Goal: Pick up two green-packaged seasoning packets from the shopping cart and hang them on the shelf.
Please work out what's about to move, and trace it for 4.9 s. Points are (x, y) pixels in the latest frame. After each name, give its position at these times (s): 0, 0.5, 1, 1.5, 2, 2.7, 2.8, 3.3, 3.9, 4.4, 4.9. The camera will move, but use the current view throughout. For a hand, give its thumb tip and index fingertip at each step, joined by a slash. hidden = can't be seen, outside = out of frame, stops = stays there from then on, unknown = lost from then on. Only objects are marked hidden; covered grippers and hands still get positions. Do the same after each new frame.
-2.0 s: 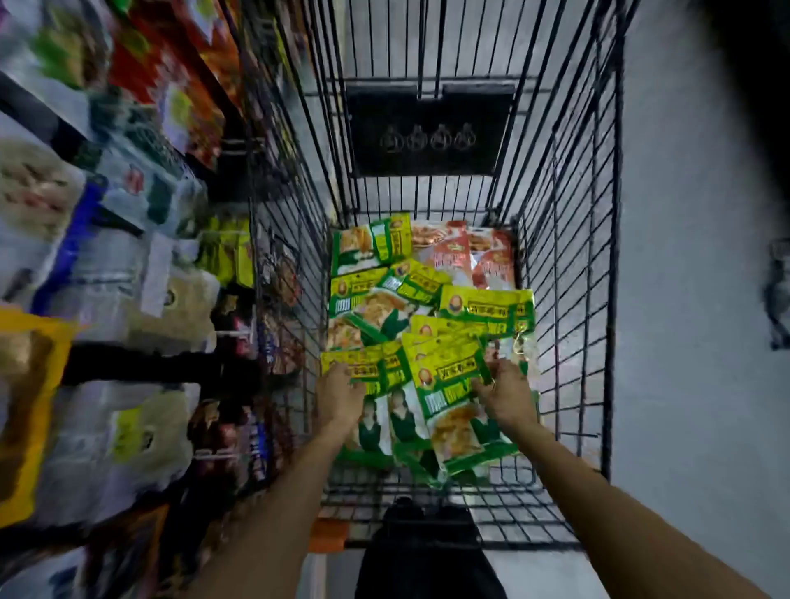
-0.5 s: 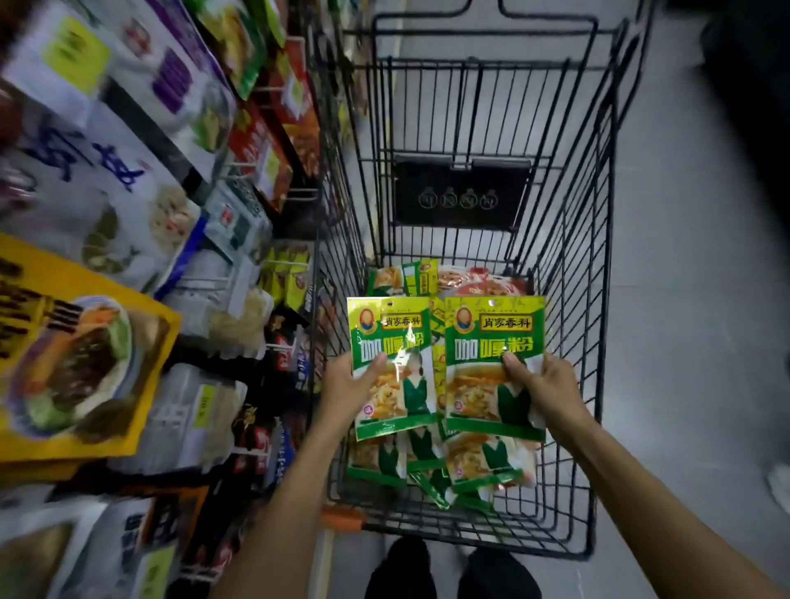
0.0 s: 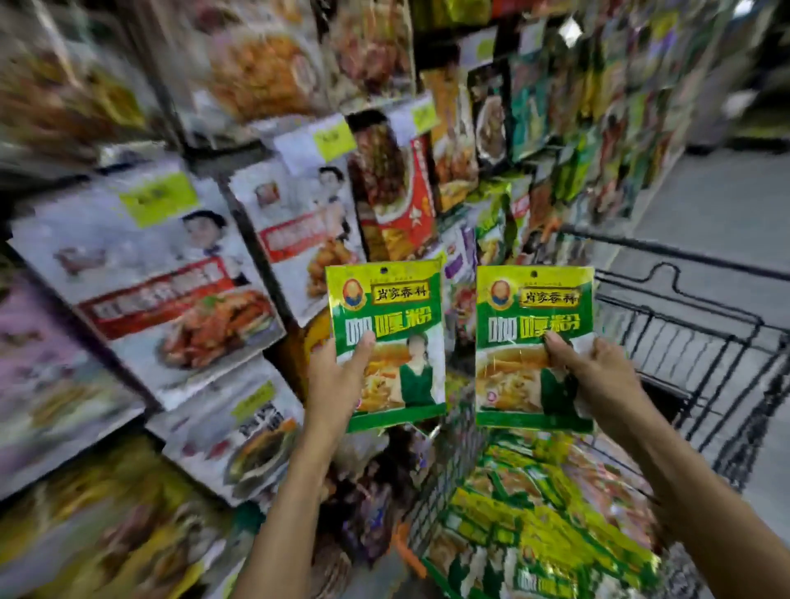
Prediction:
green curry powder packet: (388, 343) outside outside outside outside hidden hidden hidden hidden hidden hidden
green curry powder packet: (535, 347) (163, 222) outside (12, 32) outside outside outside outside outside outside outside
left hand: (371, 331)/(374, 322) outside outside outside outside unknown
right hand: (543, 329)/(551, 364) (268, 205)/(305, 256) (124, 100)/(164, 131) (130, 63)/(159, 113) (57, 61)/(98, 122) outside outside outside outside outside outside

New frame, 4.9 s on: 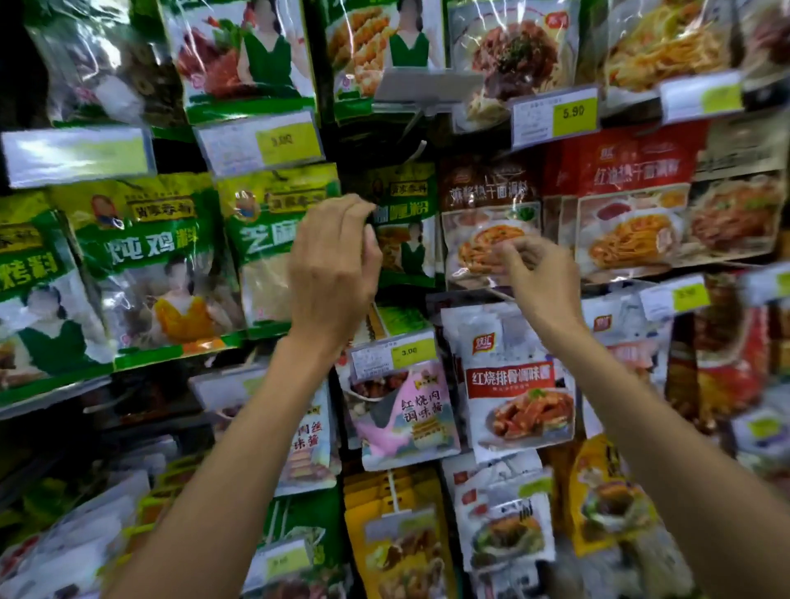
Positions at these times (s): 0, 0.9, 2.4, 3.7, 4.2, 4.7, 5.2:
green curry powder packet: hidden outside outside (486, 247) (417, 223) (416, 219) (422, 221)
green curry powder packet: hidden outside outside (668, 253) (561, 229) (551, 225) (558, 227)
left hand: (360, 222)/(361, 209) outside outside (475, 228)/(474, 228) (415, 201)/(393, 222) (415, 202)/(389, 215) (421, 204)/(392, 218)
right hand: (505, 243)/(494, 261) outside outside (665, 257)/(679, 274) (563, 222)/(563, 237) (553, 221)/(548, 228) (558, 226)/(553, 227)

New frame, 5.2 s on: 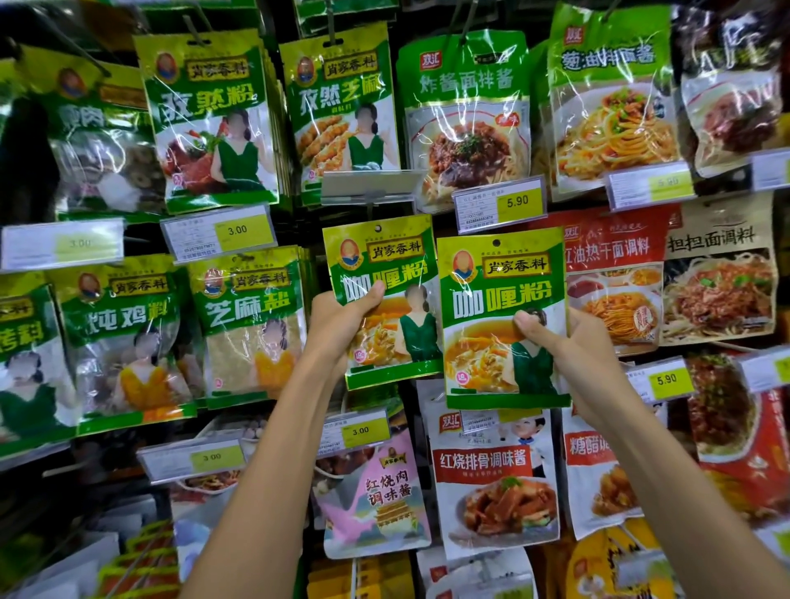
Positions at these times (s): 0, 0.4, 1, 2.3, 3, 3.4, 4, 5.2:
green curry powder packet: (384, 301) (379, 305) (365, 301) hidden hidden hidden hidden hidden
green curry powder packet: (504, 317) (485, 320) (432, 325) (372, 303) (369, 296) (374, 305) stops
left hand: (384, 285)/(354, 298) (385, 290)/(366, 306) (354, 299)/(333, 292) (242, 229)/(229, 203) (244, 232)/(232, 201) (404, 339)/(406, 323) outside outside
right hand: (514, 312)/(511, 313) (500, 314)/(496, 315) (454, 314)/(450, 316) (394, 291)/(402, 304) (405, 299)/(414, 301) (507, 362)/(495, 363) outside outside

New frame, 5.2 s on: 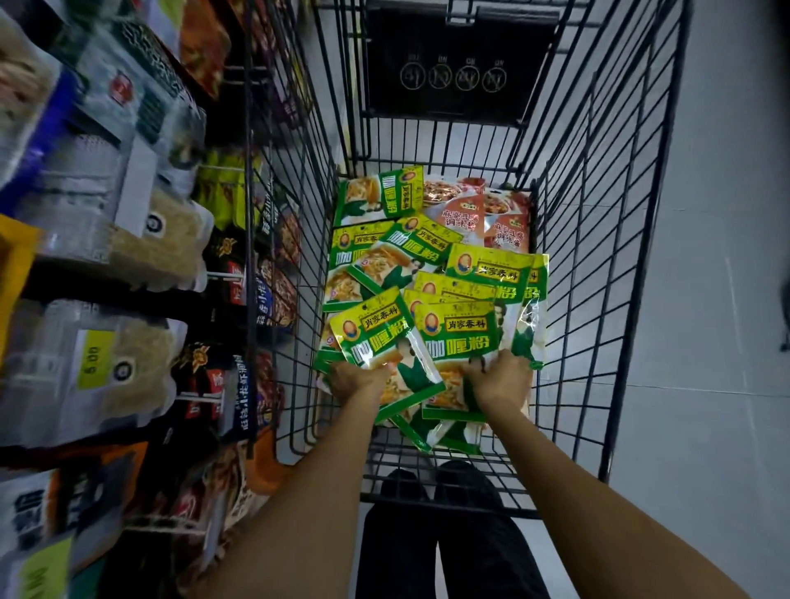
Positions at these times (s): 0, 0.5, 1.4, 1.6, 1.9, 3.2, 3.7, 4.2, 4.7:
green curry powder packet: (385, 352) (371, 323) hidden hidden hidden hidden hidden hidden hidden
green curry powder packet: (457, 356) (471, 315) hidden hidden hidden hidden hidden hidden hidden
left hand: (394, 364)/(342, 371) (378, 334)/(355, 327) unknown
right hand: (471, 359)/(490, 367) (481, 311)/(484, 326) unknown

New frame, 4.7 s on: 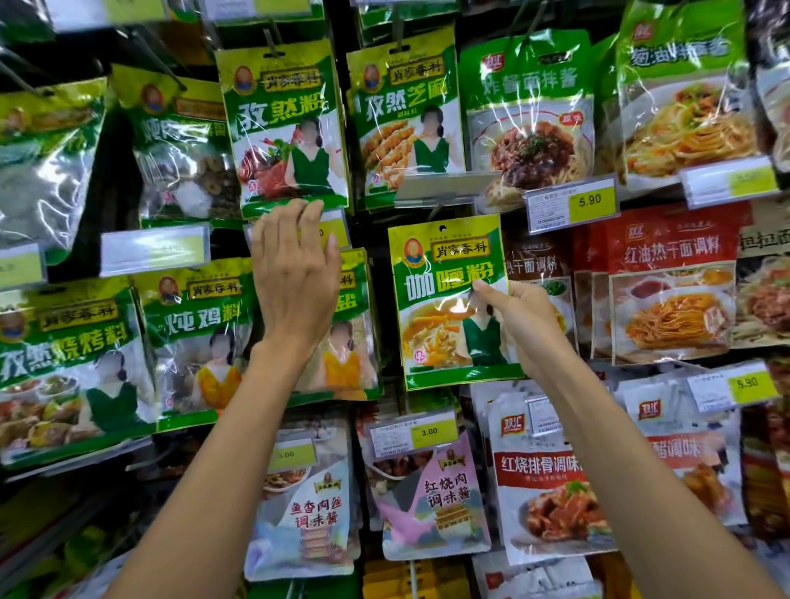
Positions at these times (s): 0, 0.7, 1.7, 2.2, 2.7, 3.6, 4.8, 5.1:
green curry powder packet: (454, 301) (443, 301) (420, 294) stops
left hand: (326, 231)/(309, 207) (325, 234)/(310, 207) (712, 518)/(717, 514) outside outside outside outside outside
right hand: (474, 281)/(471, 310) (459, 291)/(471, 312) outside/(777, 577) outside outside outside outside outside

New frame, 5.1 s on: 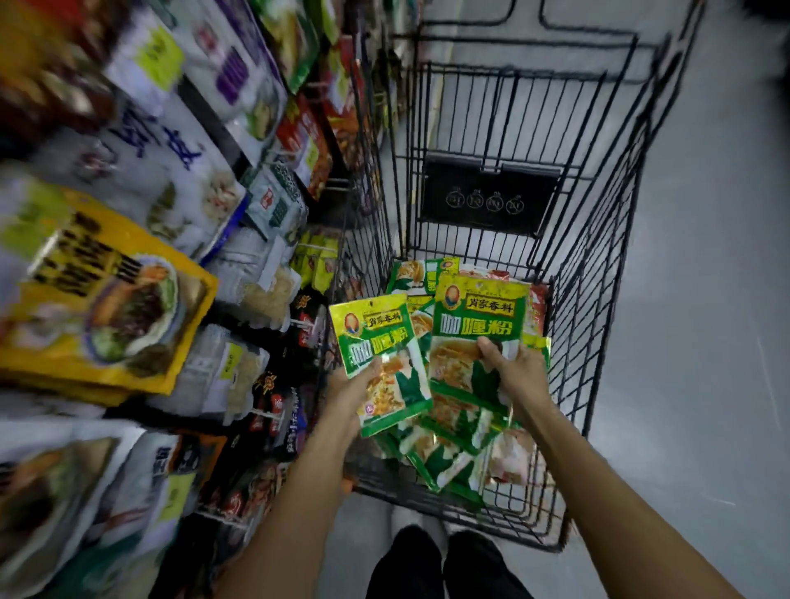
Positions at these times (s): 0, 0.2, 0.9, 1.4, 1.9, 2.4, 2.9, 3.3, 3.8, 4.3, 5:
green curry powder packet: (380, 362) (329, 313) hidden hidden hidden hidden hidden hidden hidden hidden hidden
green curry powder packet: (475, 340) (457, 283) hidden hidden hidden hidden hidden hidden hidden hidden hidden
left hand: (380, 358)/(367, 363) (318, 301)/(297, 301) unknown
right hand: (481, 340)/(491, 359) (463, 271)/(473, 294) unknown

